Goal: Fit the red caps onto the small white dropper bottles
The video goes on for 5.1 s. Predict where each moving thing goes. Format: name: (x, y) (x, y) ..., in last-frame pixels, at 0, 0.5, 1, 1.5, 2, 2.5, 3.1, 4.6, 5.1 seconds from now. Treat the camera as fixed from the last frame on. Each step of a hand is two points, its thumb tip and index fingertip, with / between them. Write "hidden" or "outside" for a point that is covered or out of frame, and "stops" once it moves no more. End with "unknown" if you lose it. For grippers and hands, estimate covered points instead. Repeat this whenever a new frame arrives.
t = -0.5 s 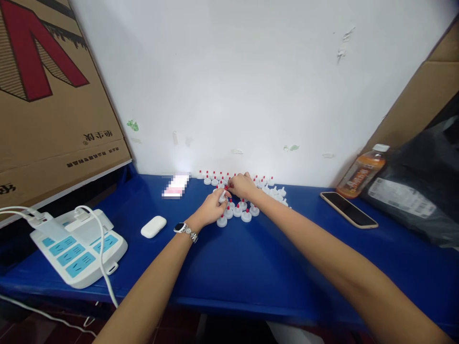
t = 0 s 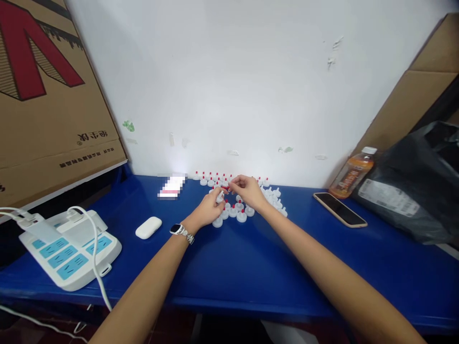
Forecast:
white dropper nozzle: (220, 197) (228, 200) (225, 199) (239, 188) (227, 200) hidden hidden hidden hidden
small red cap: (227, 189) (230, 194) (227, 190) (242, 181) (227, 194) hidden hidden hidden hidden
bunch of red-capped white dropper nozzles: (232, 212) (232, 212) (232, 212) (232, 212) (232, 212) (233, 210) (213, 199) (207, 196) (207, 196)
white dropper nozzle: hidden hidden hidden hidden hidden hidden hidden (243, 189) (228, 201)
left hand: (224, 202)/(228, 194) (230, 207)/(236, 191) (230, 204)/(232, 184) (220, 193)/(223, 181) (220, 196)/(223, 193) (241, 206)/(240, 198) (211, 192)/(213, 193) (236, 205)/(235, 208) (235, 204)/(234, 203)
right hand: (229, 184)/(230, 187) (229, 192)/(232, 193) (229, 189)/(231, 199) (245, 184)/(246, 185) (229, 193)/(229, 193) (237, 202)/(232, 194) (214, 194)/(212, 197) (244, 189)/(243, 186) (233, 194)/(230, 196)

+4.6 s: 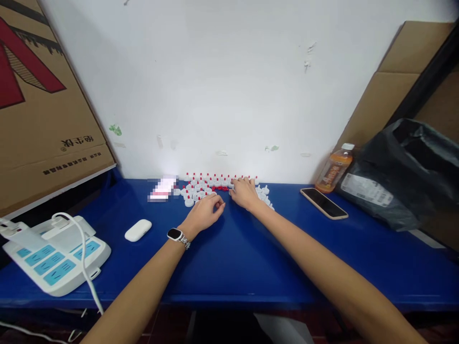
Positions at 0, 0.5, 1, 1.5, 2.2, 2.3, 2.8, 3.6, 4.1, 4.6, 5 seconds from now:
white dropper nozzle: (232, 188) (216, 201) (217, 205) (217, 205) (216, 204) (218, 204) (219, 208) (221, 203) (221, 203) (227, 205) (227, 205)
small red cap: hidden hidden hidden (224, 190) (223, 192) (222, 196) (222, 202) (222, 197) (223, 197) (227, 199) (227, 199)
left hand: (224, 204)/(224, 208) (223, 204)/(222, 203) (224, 206)/(219, 211) (224, 206)/(218, 212) (224, 205)/(220, 210) (225, 206)/(222, 209) (227, 209)/(227, 209) (229, 207)/(224, 200) (229, 206)/(224, 194) (221, 211)/(220, 205) (221, 206)/(220, 201)
right hand: (233, 189)/(232, 185) (221, 194)/(218, 196) (227, 190)/(227, 192) (223, 190)/(226, 191) (223, 193)/(224, 194) (221, 196)/(224, 197) (220, 200)/(223, 203) (223, 196)/(223, 196) (225, 197)/(226, 199) (233, 185)/(234, 184) (234, 184)/(232, 186)

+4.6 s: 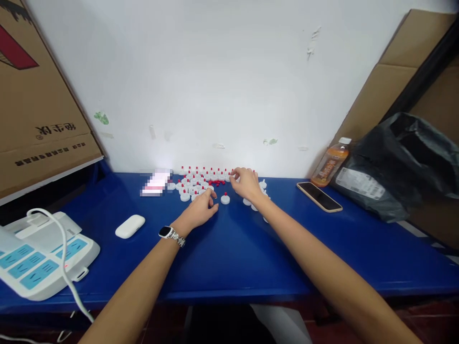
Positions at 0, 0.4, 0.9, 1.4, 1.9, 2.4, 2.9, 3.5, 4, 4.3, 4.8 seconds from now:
white dropper nozzle: hidden (230, 180) (209, 191) (213, 196) (217, 196) (218, 197) (217, 193) (221, 201) stops
small red cap: hidden hidden hidden (219, 182) (220, 184) (221, 188) (218, 186) (221, 190) (223, 193) stops
white dropper nozzle with red cap: hidden hidden hidden hidden hidden hidden hidden hidden (212, 190) (212, 190) (205, 199)
left hand: (218, 206)/(217, 200) (218, 201)/(217, 196) (213, 193)/(212, 194) (217, 199)/(214, 201) (224, 197)/(222, 198) (224, 198)/(222, 200) (223, 196)/(223, 192) (191, 190)/(192, 189) (210, 190)/(211, 188) (203, 197)/(203, 191) (193, 194)/(196, 190)
right hand: (231, 179)/(231, 178) (231, 178)/(229, 180) (217, 181)/(215, 184) (219, 184)/(218, 186) (220, 184)/(219, 187) (220, 187)/(220, 190) (218, 186)/(216, 186) (214, 202)/(212, 204) (214, 184)/(213, 184) (214, 186)/(214, 187) (207, 195)/(206, 194)

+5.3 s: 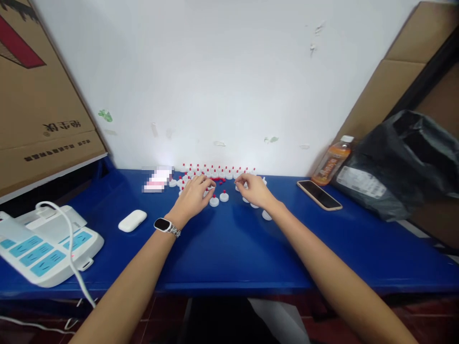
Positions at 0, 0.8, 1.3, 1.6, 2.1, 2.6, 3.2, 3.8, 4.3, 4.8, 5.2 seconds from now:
white dropper nozzle: hidden (241, 188) (240, 196) (228, 191) (210, 186) (216, 188) (223, 192) (223, 190) (227, 188) (236, 199) (236, 199)
small red cap: hidden hidden hidden hidden (221, 178) (223, 180) (229, 186) (226, 184) (230, 181) (237, 193) (237, 193)
white dropper nozzle: hidden hidden hidden hidden hidden hidden hidden hidden hidden (240, 186) (228, 182)
left hand: (215, 190)/(217, 189) (233, 198)/(233, 196) (233, 200)/(233, 196) (232, 196)/(230, 189) (213, 188)/(210, 192) (219, 190)/(216, 196) (226, 196)/(223, 200) (226, 195)/(224, 199) (228, 196)/(225, 185) (227, 197)/(226, 201) (226, 192)/(224, 184)
right hand: (239, 186)/(236, 187) (246, 190)/(239, 189) (244, 194)/(239, 195) (233, 185)/(232, 186) (223, 183)/(221, 184) (223, 176)/(225, 178) (227, 182)/(231, 185) (227, 181)/(226, 191) (232, 183)/(234, 185) (239, 184)/(239, 181) (230, 180)/(229, 182)

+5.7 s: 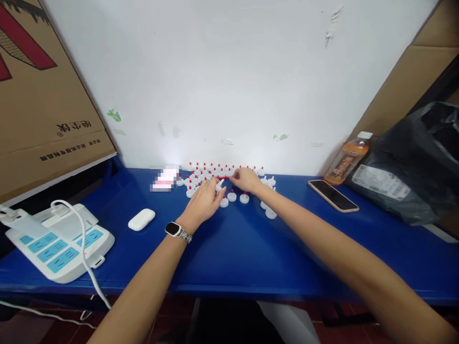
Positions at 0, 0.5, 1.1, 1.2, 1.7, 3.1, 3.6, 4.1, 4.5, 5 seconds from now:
white dropper nozzle: (220, 185) (219, 186) (232, 192) (231, 192) (233, 191) (246, 191) stops
white dropper nozzle: hidden hidden hidden hidden hidden (223, 189) (221, 190) (221, 190) (222, 190) (210, 183)
left hand: (225, 189)/(221, 188) (227, 191)/(223, 189) (233, 196)/(230, 195) (233, 196)/(229, 196) (235, 192)/(232, 187) (229, 192)/(227, 188) (227, 193)/(225, 192) (228, 193)/(224, 192) (228, 193)/(224, 194) (217, 184)/(214, 187)
right hand: (231, 178)/(233, 179) (232, 178)/(232, 178) (233, 182)/(232, 186) (232, 183)/(231, 188) (233, 181)/(230, 183) (236, 175)/(235, 181) (233, 178)/(231, 177) (236, 177)/(237, 179) (241, 183)/(242, 185) (235, 185)/(237, 186)

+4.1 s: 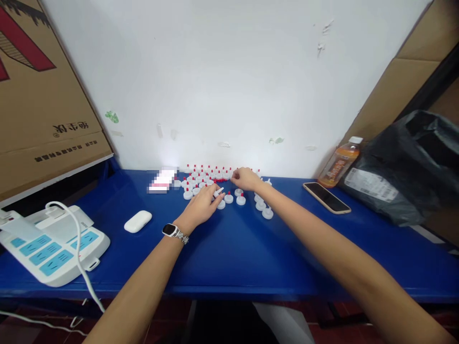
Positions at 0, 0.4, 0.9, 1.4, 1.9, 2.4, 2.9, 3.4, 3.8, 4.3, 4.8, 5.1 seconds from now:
white dropper nozzle: (218, 192) (219, 192) (206, 185) (211, 188) (218, 191) (218, 189) (224, 190) (224, 191) (223, 192) (232, 191) stops
small red cap: hidden hidden hidden hidden hidden (237, 178) (228, 180) (228, 184) (225, 184) (232, 185) (232, 189) (232, 189)
white dropper nozzle: hidden hidden hidden hidden hidden hidden hidden hidden hidden hidden (249, 186) (235, 181)
left hand: (225, 195)/(221, 194) (225, 195)/(221, 196) (214, 186)/(211, 189) (219, 189)/(215, 193) (225, 197)/(220, 195) (225, 192)/(220, 192) (231, 194)/(227, 194) (231, 195)/(228, 194) (231, 194)/(229, 191) (227, 193)/(225, 188) (229, 195)/(227, 196) (228, 193)/(227, 186)
right hand: (233, 179)/(234, 181) (238, 185)/(239, 187) (232, 187)/(233, 188) (238, 198)/(236, 197) (246, 180)/(244, 182) (240, 180)/(239, 180) (229, 177)/(229, 177) (230, 183)/(231, 187) (228, 184)/(229, 187) (234, 187)/(230, 188) (248, 184)/(248, 183) (237, 180)/(235, 181)

